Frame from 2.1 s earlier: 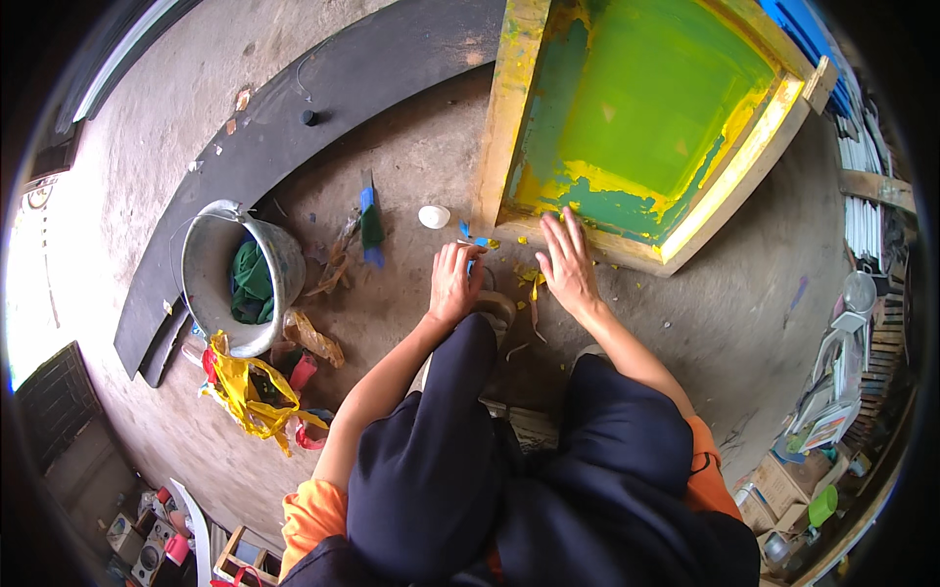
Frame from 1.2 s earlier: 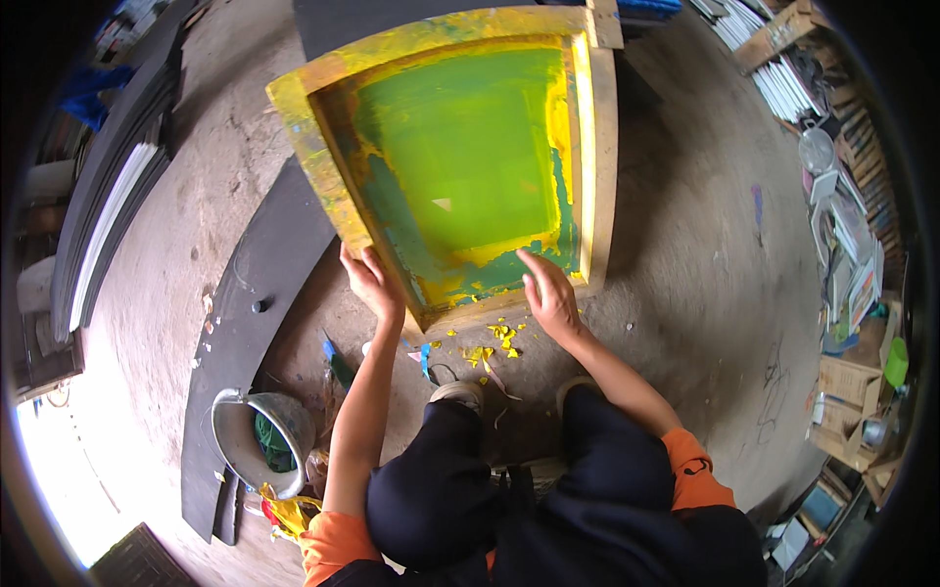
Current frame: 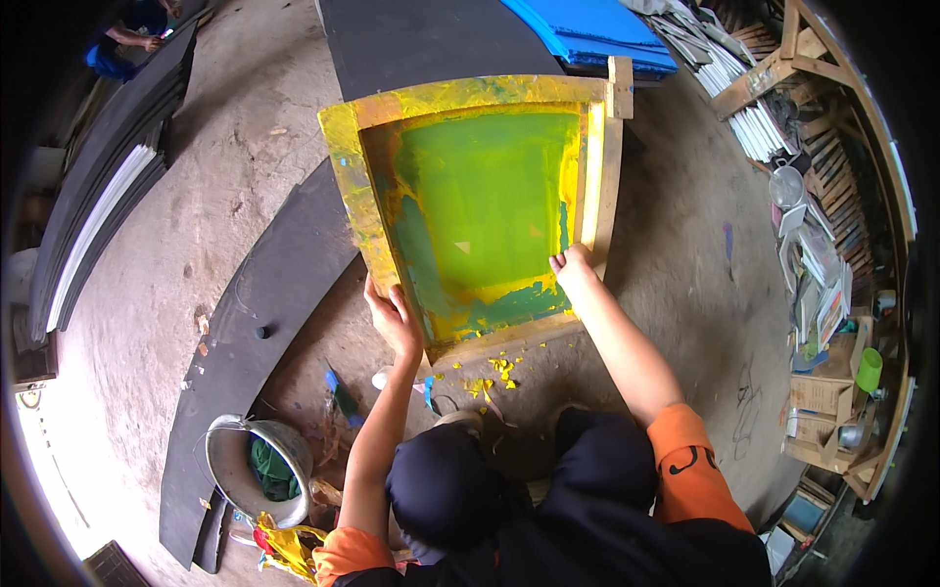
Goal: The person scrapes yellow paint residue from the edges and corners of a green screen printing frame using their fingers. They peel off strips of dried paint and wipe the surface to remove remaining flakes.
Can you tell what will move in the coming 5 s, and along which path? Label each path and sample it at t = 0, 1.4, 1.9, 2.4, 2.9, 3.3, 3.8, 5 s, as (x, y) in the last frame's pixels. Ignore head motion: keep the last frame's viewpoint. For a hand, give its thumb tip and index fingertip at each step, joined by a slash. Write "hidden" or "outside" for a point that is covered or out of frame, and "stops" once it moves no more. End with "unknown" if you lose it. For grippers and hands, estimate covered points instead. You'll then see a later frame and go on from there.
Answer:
wooden screen printing frame with green mesh: (482, 208) (447, 204) (442, 202) (441, 200) (438, 200) (437, 197) (447, 200) (460, 205)
left hand: (390, 285)/(368, 273) (552, 234)/(553, 226) (556, 237)/(558, 221) (553, 227)/(552, 218) (541, 255)/(544, 248) (516, 329)/(518, 323) (544, 198)/(554, 179) (531, 223)/(533, 176)
right hand: (573, 247)/(570, 246) (582, 273)/(591, 260) (568, 269)/(590, 249) (565, 269)/(586, 253) (563, 271)/(583, 254) (559, 272)/(585, 254) (558, 226)/(590, 201) (549, 195)/(556, 187)

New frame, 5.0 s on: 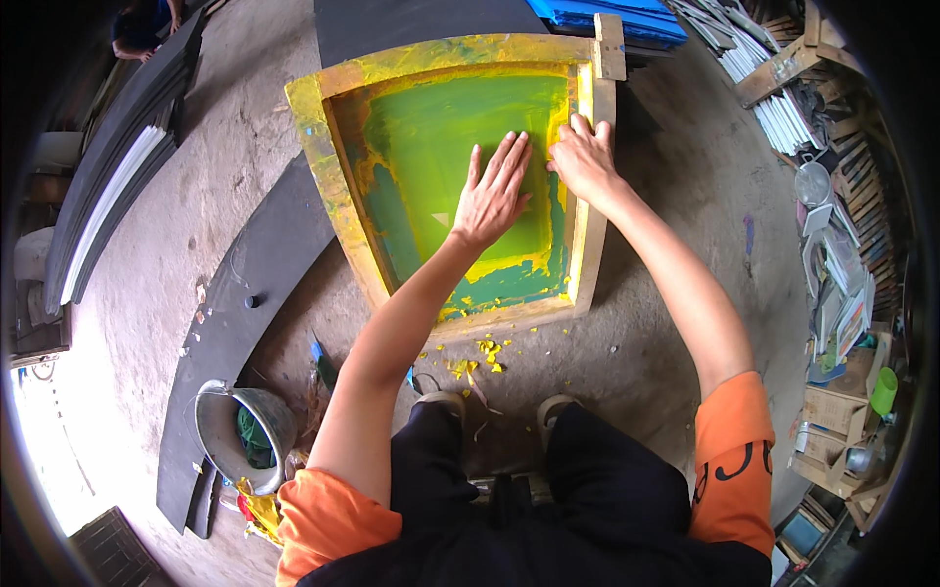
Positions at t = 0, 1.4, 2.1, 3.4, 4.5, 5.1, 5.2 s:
strip of dried yellow paint: (558, 141) (562, 134) (559, 138) (607, 214) (566, 359) stops
left hand: (530, 197)/(530, 146) (554, 181)/(537, 118) (540, 158)/(533, 105) (507, 191)/(508, 144) (531, 175)/(543, 138) (549, 185)/(565, 141) (550, 184)/(566, 140)
right hand: (553, 169)/(560, 160) (569, 161)/(575, 151) (564, 150)/(567, 146) (612, 219)/(609, 206) (571, 167)/(571, 180) (562, 175)/(569, 178) (560, 174)/(567, 178)

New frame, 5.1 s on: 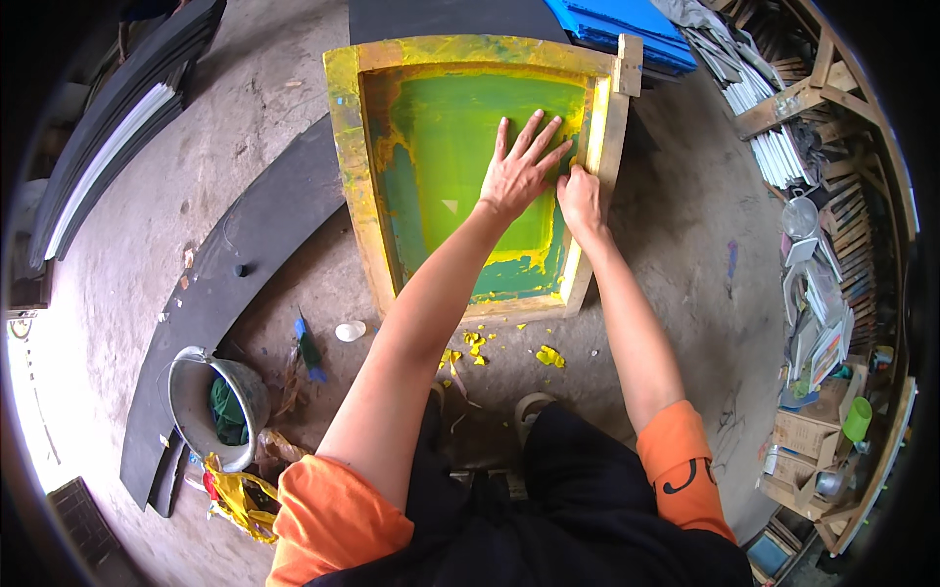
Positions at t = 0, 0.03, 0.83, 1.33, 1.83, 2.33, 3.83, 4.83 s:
left hand: (552, 181)/(574, 141) (553, 181)/(574, 140) (552, 175)/(557, 152) (563, 159)/(557, 152) (560, 167)/(556, 159) (558, 164)/(554, 158) (544, 209)/(538, 199) (532, 212)/(545, 203)
right hand: (565, 174)/(571, 177) (563, 173)/(569, 177) (596, 205)/(595, 193) (592, 177)/(611, 164) stops

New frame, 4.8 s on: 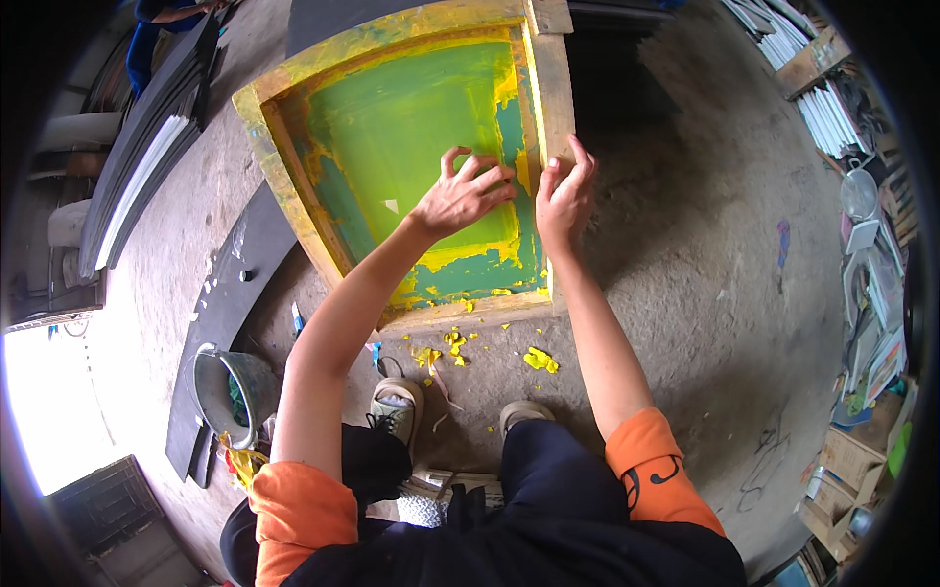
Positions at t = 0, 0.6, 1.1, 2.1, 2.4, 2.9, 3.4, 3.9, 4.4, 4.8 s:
left hand: (500, 204)/(514, 192) (523, 248)/(509, 236) (513, 239)/(508, 237) (471, 218)/(462, 216) (499, 200)/(511, 185) (490, 191)/(513, 182) (517, 186)/(515, 168) (516, 171)/(509, 161) (512, 170)/(506, 165) (515, 181)/(507, 169)

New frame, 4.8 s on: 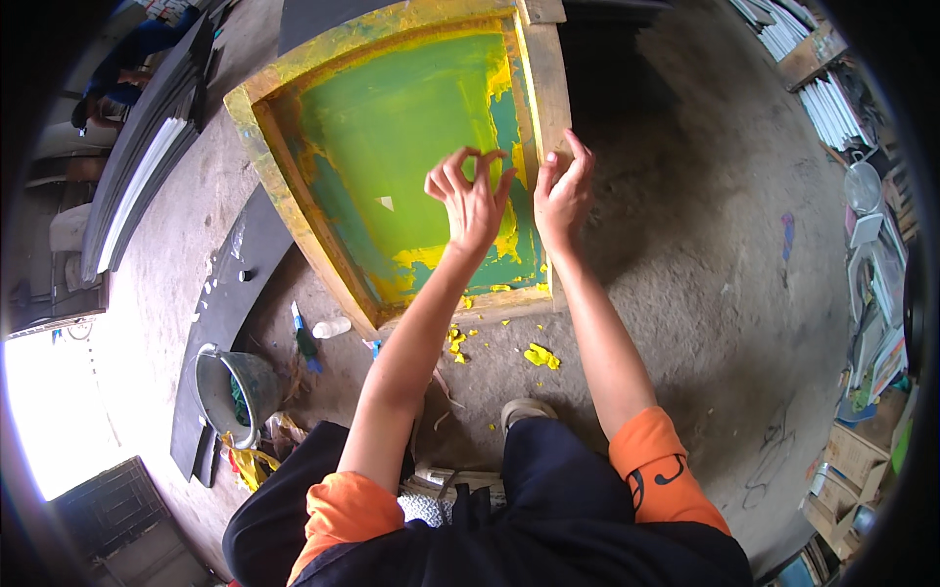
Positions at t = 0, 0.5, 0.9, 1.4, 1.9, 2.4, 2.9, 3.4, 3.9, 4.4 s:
left hand: (513, 175)/(504, 163) (512, 175)/(513, 164) (513, 152)/(507, 139) (513, 148)/(514, 139) (516, 195)/(514, 174) (524, 173)/(518, 157) (526, 184)/(519, 162) (526, 178)/(519, 158) (526, 174)/(522, 156) (517, 189)/(529, 184)

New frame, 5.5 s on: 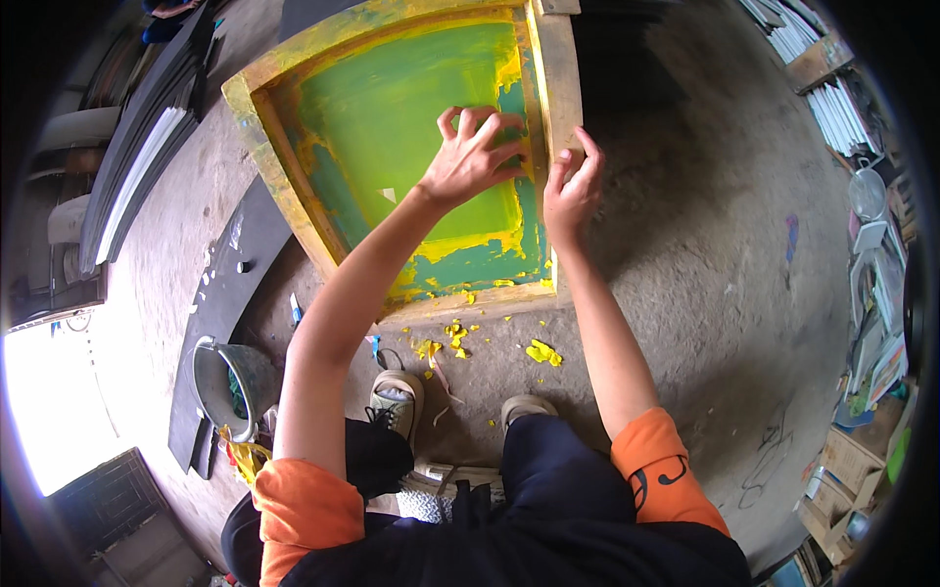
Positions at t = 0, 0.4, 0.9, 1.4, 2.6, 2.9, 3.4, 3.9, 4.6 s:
left hand: (518, 172)/(520, 150) (525, 180)/(520, 124) (531, 208)/(528, 166) (529, 190)/(521, 168) (521, 169)/(512, 168) (516, 174)/(507, 174) (522, 167)/(511, 168) (519, 176)/(507, 170) (530, 184)/(522, 180)

